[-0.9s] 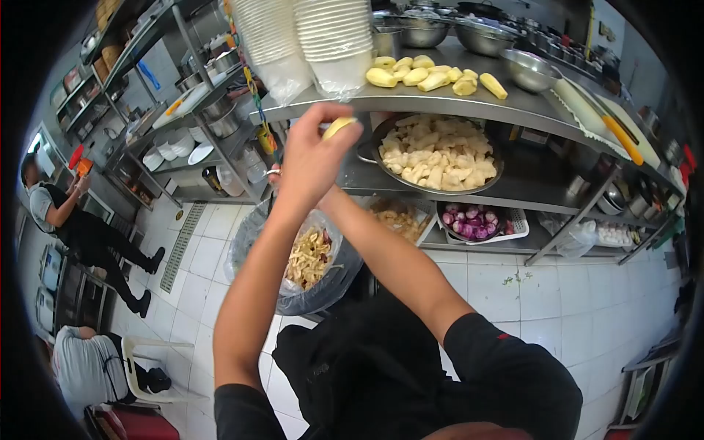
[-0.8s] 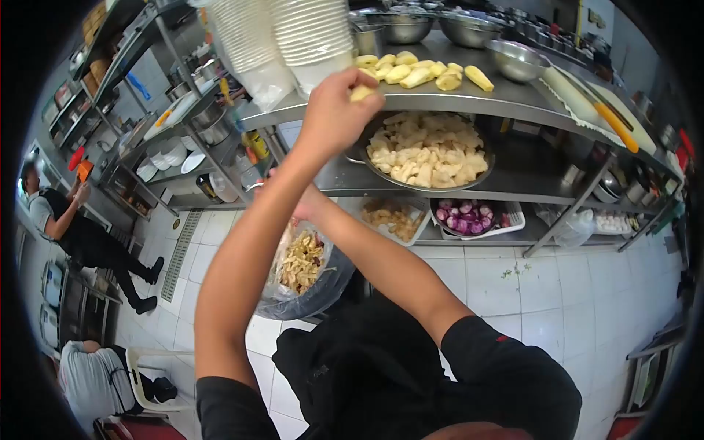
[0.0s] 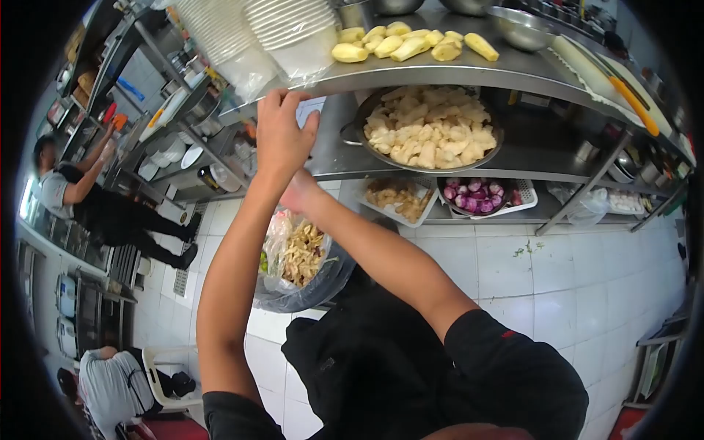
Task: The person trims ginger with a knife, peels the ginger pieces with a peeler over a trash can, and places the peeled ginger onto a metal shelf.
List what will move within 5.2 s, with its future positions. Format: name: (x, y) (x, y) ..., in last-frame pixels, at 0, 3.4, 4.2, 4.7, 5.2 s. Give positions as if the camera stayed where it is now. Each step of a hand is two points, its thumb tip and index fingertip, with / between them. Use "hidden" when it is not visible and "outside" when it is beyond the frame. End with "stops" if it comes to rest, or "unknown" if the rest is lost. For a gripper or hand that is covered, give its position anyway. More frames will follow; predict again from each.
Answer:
knobby ginger root: hidden hidden (386, 203) (366, 195) (369, 178)

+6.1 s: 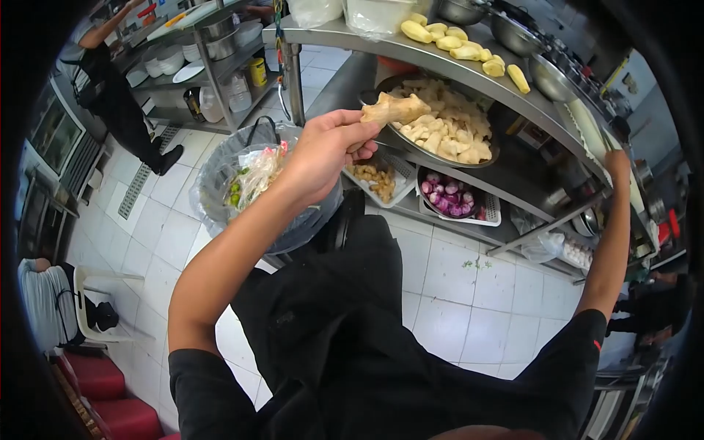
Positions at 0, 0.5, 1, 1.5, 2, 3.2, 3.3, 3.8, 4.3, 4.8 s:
knobby ginger root: (391, 110) (407, 106) (471, 118) (532, 104) (545, 105) (535, 98) (537, 100) (564, 95) (560, 80) (531, 44)
large orange-handled knife: (608, 145) (604, 152) (553, 181) (564, 192) (585, 187) (592, 163) (593, 165) (590, 176) (585, 175) (570, 133)
left hand: (373, 123)/(375, 121) (391, 117)/(391, 120) (455, 106)/(455, 115) (528, 99)/(524, 99) (543, 99)/(535, 105) (539, 100)/(530, 103) (540, 99)/(531, 104) (559, 95)/(545, 101) (552, 90)/(535, 79) (519, 45)/(517, 33)
right hand: (606, 151)/(611, 153) (588, 173)/(588, 178) (543, 218)/(540, 206) (558, 222)/(557, 213) (585, 205)/(583, 201) (599, 175)/(594, 178) (597, 176)/(593, 179) (594, 200)/(596, 202) (584, 200)/(588, 201) (569, 149)/(568, 153)

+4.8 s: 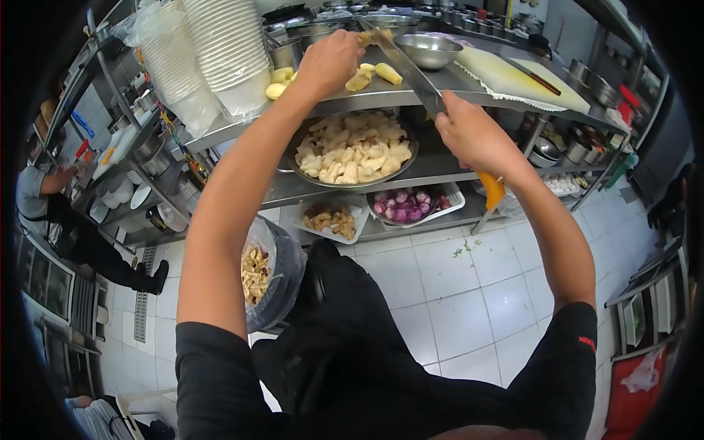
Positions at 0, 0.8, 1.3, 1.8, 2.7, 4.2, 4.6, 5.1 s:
knobby ginger root: (371, 38) (362, 47) (351, 53) (338, 65) (299, 110) (241, 226) (228, 238) (187, 263)
short unpeeled ginger chunk: hidden hidden hidden hidden hidden (438, 63) (434, 67) (425, 75)
large orange-handled knife: (432, 101) (378, 60) (365, 63) (369, 68) (507, 81) stops
left hand: (361, 48)/(354, 38) (357, 51)/(345, 65) (341, 50)/(346, 65) (337, 56)/(335, 72) (293, 122)/(289, 146) (235, 230)/(249, 219) (230, 246)/(223, 233) (189, 272)/(188, 266)
right hand: (444, 115)/(449, 118) (389, 83)/(393, 81) (378, 85)/(383, 78) (386, 79)/(392, 75) (479, 39)/(489, 38) (433, 59)/(440, 59) (437, 58)/(446, 58) (275, 110)/(275, 100)

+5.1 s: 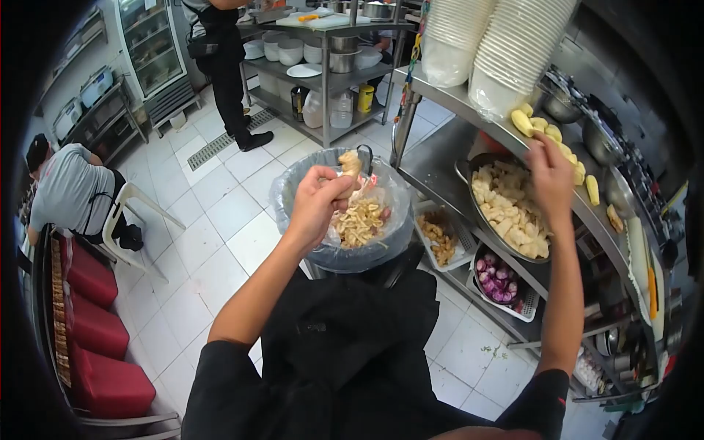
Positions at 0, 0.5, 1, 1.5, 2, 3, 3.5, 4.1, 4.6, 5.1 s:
knobby ginger root: (349, 168) (285, 217) (293, 208) (325, 175) (367, 170) (344, 189) (330, 194) (346, 195) (328, 197) (342, 191)
Y-shaped metal peeler: (396, 126) (391, 145) (364, 161) (444, 171) (412, 159) (358, 164) (356, 163) (359, 174) (370, 161) (360, 182)
left hand: (345, 177)/(343, 170) (287, 222)/(296, 212) (286, 207)/(303, 192) (319, 162)/(330, 165) (349, 148)/(364, 157) (337, 180)/(338, 184) (324, 183)/(327, 188) (335, 186)/(339, 189) (319, 184)/(323, 187) (335, 177)/(347, 176)
right hand: (534, 144)/(534, 135) (389, 132)/(403, 123) (395, 163)/(387, 161) (483, 191)/(484, 176) (486, 122)/(466, 118) (387, 138)/(384, 148) (382, 135)/(380, 146) (384, 146)/(379, 156) (386, 136)/(383, 144) (385, 145)/(375, 149)

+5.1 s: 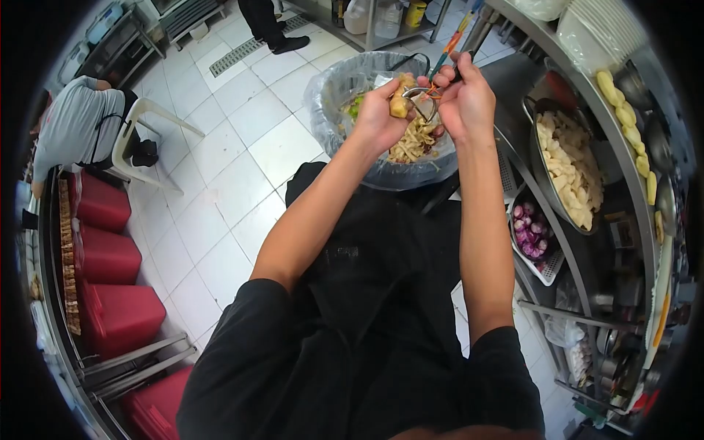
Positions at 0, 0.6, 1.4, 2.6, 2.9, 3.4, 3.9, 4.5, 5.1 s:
knobby ginger root: (401, 97) (419, 99) (412, 111) (393, 92) (396, 98) (411, 94) (417, 101) (396, 115) (411, 115)
Y-shaped metal peeler: (437, 87) (443, 89) (430, 82) (456, 81) (451, 84) (446, 84) (442, 77) (440, 72) (438, 82)
left hand: (395, 79)/(410, 80) (415, 78)/(432, 81) (397, 89)/(413, 89) (409, 93)/(409, 85) (386, 79)/(408, 84) (402, 80)/(423, 78) (402, 80)/(421, 88) (395, 106)/(402, 106) (416, 112)/(421, 106)
right hand: (467, 54)/(454, 55) (471, 54)/(459, 54) (446, 55)/(445, 66) (476, 58)/(472, 67) (478, 58)/(473, 66) (480, 56)/(469, 57) (466, 51)/(463, 58) (453, 48)/(451, 55) (449, 53)/(447, 62)

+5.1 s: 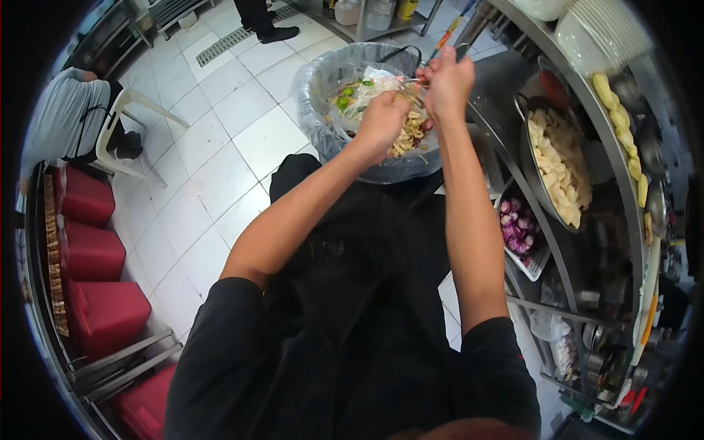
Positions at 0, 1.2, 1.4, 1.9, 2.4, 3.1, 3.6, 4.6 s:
knobby ginger root: (403, 108) (380, 113) (376, 111) (386, 85) (385, 83) (377, 94) (387, 106) (407, 92)
Y-shaped metal peeler: (431, 75) (435, 79) (437, 70) (408, 75) (408, 76) (397, 55) (427, 59) (446, 77)
left hand: (408, 104)/(413, 98) (378, 106)/(391, 106) (374, 102)/(388, 103) (375, 76)/(397, 65) (374, 75)/(396, 66) (369, 85)/(379, 86) (382, 96)/(392, 99) (401, 80)/(415, 84)
right hand: (444, 47)/(442, 55) (455, 55)/(455, 65) (462, 46)/(459, 57) (438, 39)/(433, 45) (437, 41)/(435, 52) (420, 30)/(418, 38) (447, 32)/(445, 41) (478, 53)/(468, 56)

